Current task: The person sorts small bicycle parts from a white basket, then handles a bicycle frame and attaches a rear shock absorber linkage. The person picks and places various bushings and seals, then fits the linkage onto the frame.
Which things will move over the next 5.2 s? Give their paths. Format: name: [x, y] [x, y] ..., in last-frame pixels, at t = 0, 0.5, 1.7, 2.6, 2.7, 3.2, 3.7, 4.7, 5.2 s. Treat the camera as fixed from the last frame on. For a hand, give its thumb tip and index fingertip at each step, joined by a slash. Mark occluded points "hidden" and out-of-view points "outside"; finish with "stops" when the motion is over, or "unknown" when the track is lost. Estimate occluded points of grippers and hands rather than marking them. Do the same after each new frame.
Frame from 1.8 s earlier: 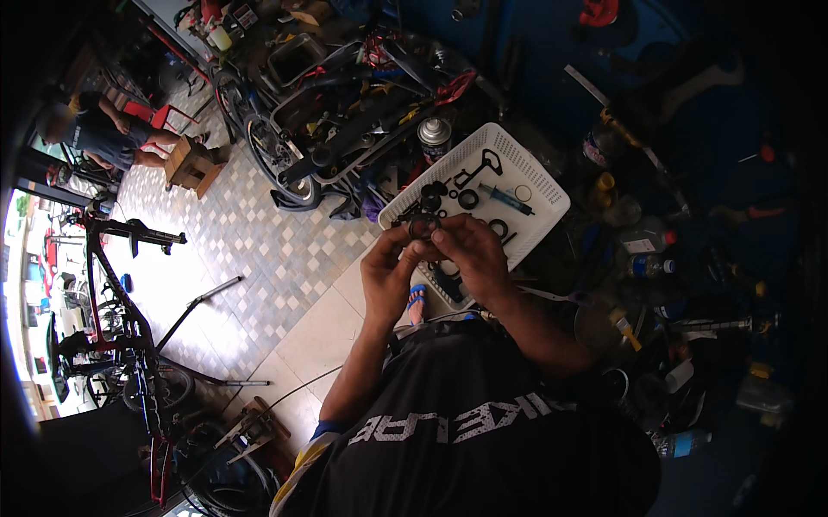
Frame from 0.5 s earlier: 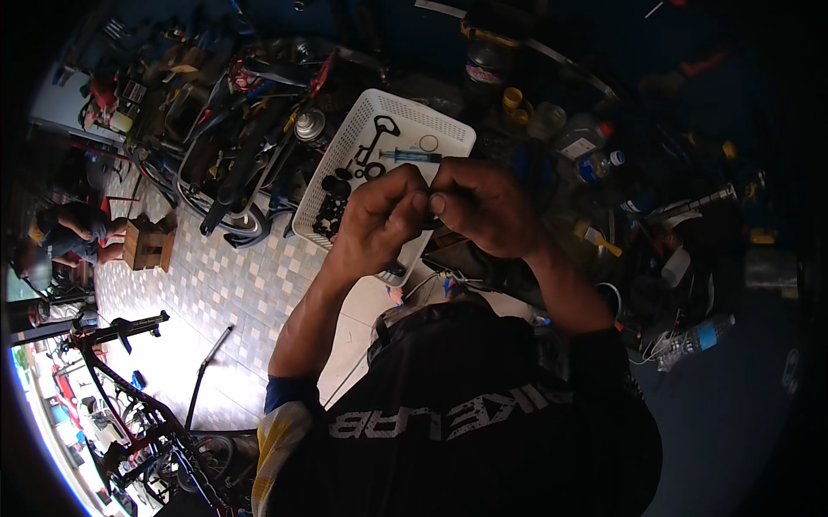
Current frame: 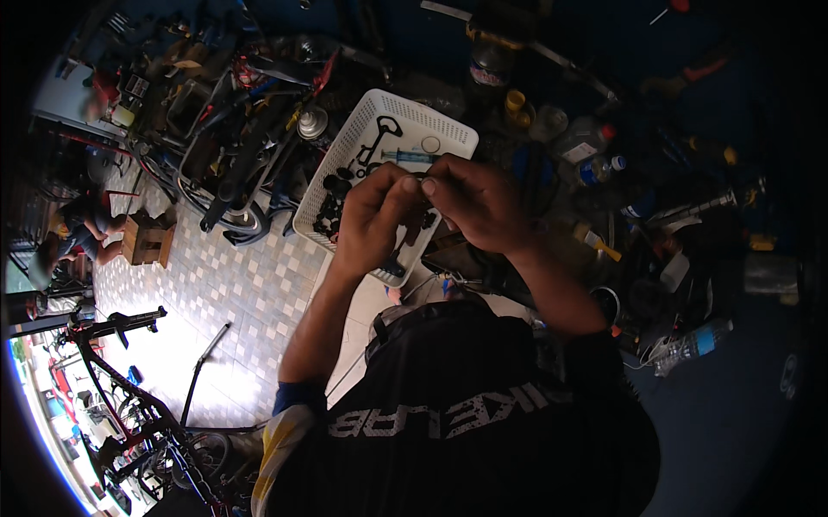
round metal bearing ring: [420, 185] [376, 263] [440, 272] stops
blue T-handle hex wrench: [392, 268] [395, 257] [474, 282] [471, 273] [465, 280] [464, 273] [453, 284] [448, 274] [451, 269]
left hand: [411, 187]/[412, 204] [364, 264]/[366, 251] [436, 264]/[440, 261] [435, 262]/[439, 258] stops
right hand: [425, 191]/[428, 200] [412, 228]/[403, 229] [487, 313]/[488, 288] [482, 305]/[478, 285] [482, 306]/[477, 286] [479, 304]/[476, 282] [476, 304]/[471, 284] [472, 291]/[463, 269] [475, 284]/[470, 265]

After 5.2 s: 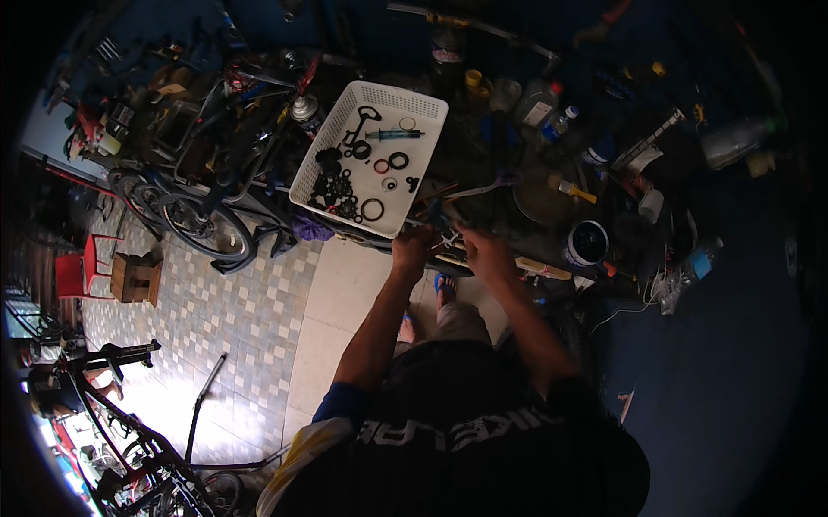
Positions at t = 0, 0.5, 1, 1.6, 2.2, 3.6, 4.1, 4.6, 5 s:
round metal bearing ring: [431, 237] [408, 233] [346, 222] [325, 209] [323, 222] [340, 228] [333, 251] [334, 265] [337, 261]
blue T-handle hex wrench: [441, 217] [407, 111] [356, 118] stops
thin bearing seal ring: [408, 124] [408, 124] [408, 124] [408, 124] [408, 124] [408, 124] [408, 124] [409, 134] [410, 141]
left hand: [427, 225]/[432, 228] [410, 235]/[409, 231] [338, 231]/[345, 225] [314, 235]/[303, 229] [325, 235]/[321, 223] [319, 231]/[337, 221] [316, 256]/[332, 254] [318, 271]/[331, 269] [321, 267]/[335, 264]
right hand: [466, 238]/[458, 220] [440, 128]/[428, 119] [372, 162]/[354, 146] [342, 203]/[308, 199] [332, 201]/[312, 220] [346, 249]/[334, 212] [418, 130]/[417, 131] [413, 128]/[411, 127] [415, 140]/[417, 133]

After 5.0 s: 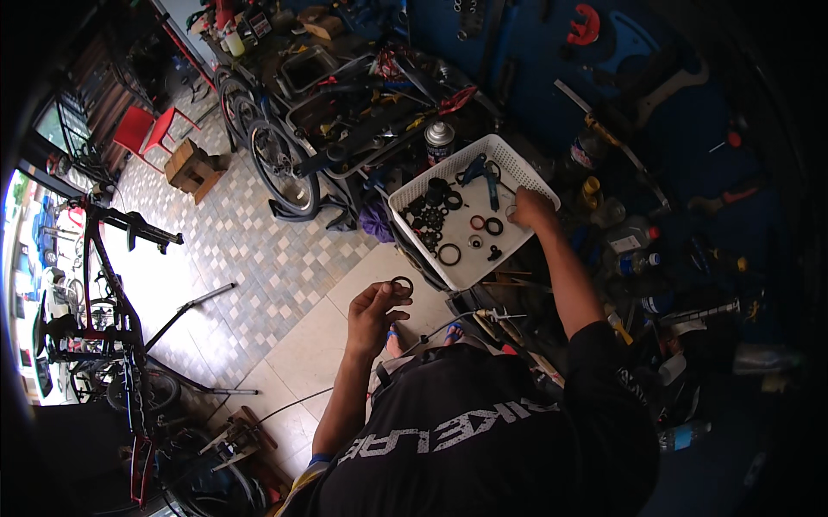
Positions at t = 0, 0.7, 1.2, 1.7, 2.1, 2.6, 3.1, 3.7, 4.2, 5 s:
round metal bearing ring: [401, 287] [403, 265] [395, 267] [389, 279] [381, 277] [381, 274] [386, 266] [382, 267] [385, 272] [386, 275]
thin bearing seal ring: [512, 212] [398, 261] [382, 264] [375, 277] [366, 278] [363, 275] [365, 266] [363, 268] [367, 275] [371, 278]
left hand: [386, 285]/[398, 288] [391, 273]/[400, 265] [384, 274]/[394, 267] [376, 282]/[388, 275] [367, 276]/[376, 279] [365, 270]/[374, 274] [383, 285]/[385, 273] [385, 282]/[392, 276] [372, 277]/[389, 284] [376, 270]/[380, 281]
right hand: [515, 213]/[520, 207] [409, 255]/[414, 248] [397, 257]/[406, 250] [391, 271]/[397, 269] [388, 270]/[390, 276] [391, 273]/[393, 276] [396, 261]/[397, 265] [395, 267]/[400, 267] [397, 272]/[400, 276] [397, 264]/[403, 288]

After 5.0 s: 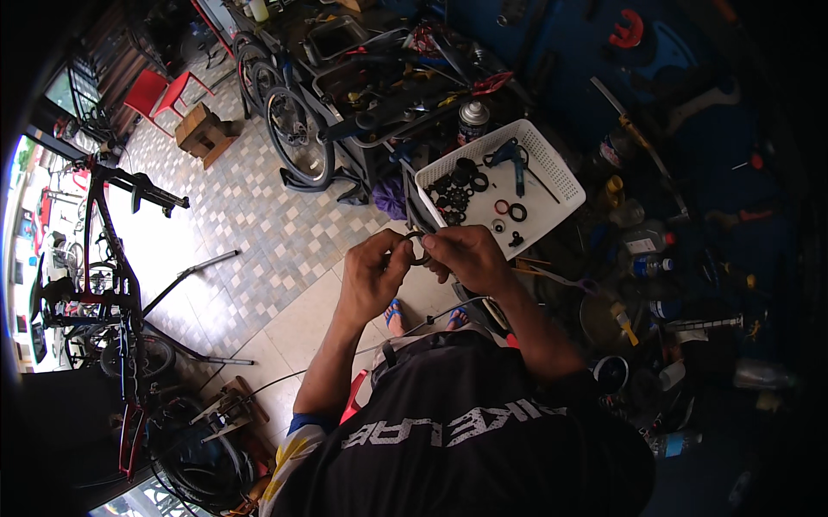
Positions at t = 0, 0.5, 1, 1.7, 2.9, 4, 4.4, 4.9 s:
round metal bearing ring: [415, 248] [425, 244] [444, 250] [429, 244] [416, 223] [441, 251] [481, 235] [462, 258]
left hand: [406, 243]/[408, 254] [411, 236]/[428, 257] [424, 253]/[426, 236] [429, 267]/[431, 226] [409, 229]/[421, 219] [433, 243]/[444, 249] [428, 233]/[431, 223] [456, 272]/[464, 262]
right hand: [429, 238]/[430, 264] [423, 272]/[423, 220] [462, 249]/[439, 241] [476, 258]/[458, 244] [492, 260]/[470, 211] [453, 269]/[450, 228] [506, 234]/[466, 220] [480, 250]/[449, 256]

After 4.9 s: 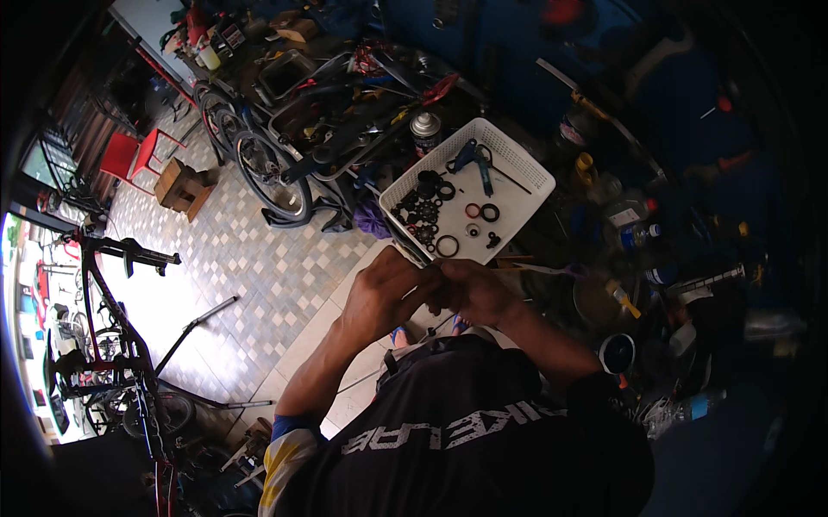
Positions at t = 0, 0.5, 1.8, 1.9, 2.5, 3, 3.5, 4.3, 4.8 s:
round metal bearing ring: [433, 274] hidden [421, 288] [421, 290] [428, 288] [428, 291] [423, 287] [421, 285] [452, 227]
left hand: [430, 289]/[434, 278] [421, 286]/[425, 286] [417, 287]/[421, 286] [421, 286]/[423, 282] [427, 284]/[428, 281] [424, 283]/[428, 281] [422, 279]/[426, 277] [421, 284]/[424, 281] [385, 277]/[386, 266]
right hand: [450, 262]/[422, 274] [434, 311]/[432, 282] [421, 310]/[421, 287] [423, 304]/[426, 278] [430, 298]/[431, 276] [431, 303]/[429, 279] [426, 301]/[427, 276] [426, 299]/[425, 281] [437, 234]/[446, 217]

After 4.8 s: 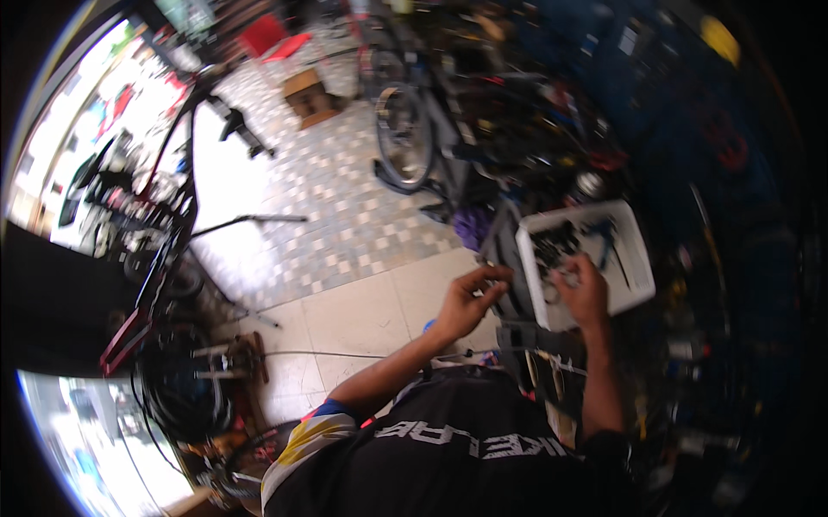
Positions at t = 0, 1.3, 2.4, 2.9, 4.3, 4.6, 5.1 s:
red and black bicycle frame: [171, 213] [171, 213] [177, 200] [174, 201] [228, 232] [242, 233] [240, 252]
bicycle repair stand: [189, 235] [189, 235] [189, 235] [203, 272] [170, 197] [161, 198] [217, 246]
left hand: [504, 287]/[508, 279] [190, 293]/[184, 280] [135, 187]/[131, 195] [122, 207]/[128, 212] [171, 234]/[178, 233] [178, 224]/[185, 224] [170, 217]/[158, 217]
right hand: [555, 276]/[569, 267] [181, 257]/[174, 243] [217, 146]/[218, 159] [203, 159]/[195, 166] [295, 190]/[283, 199] [310, 184]/[298, 190] [331, 165]/[319, 178]

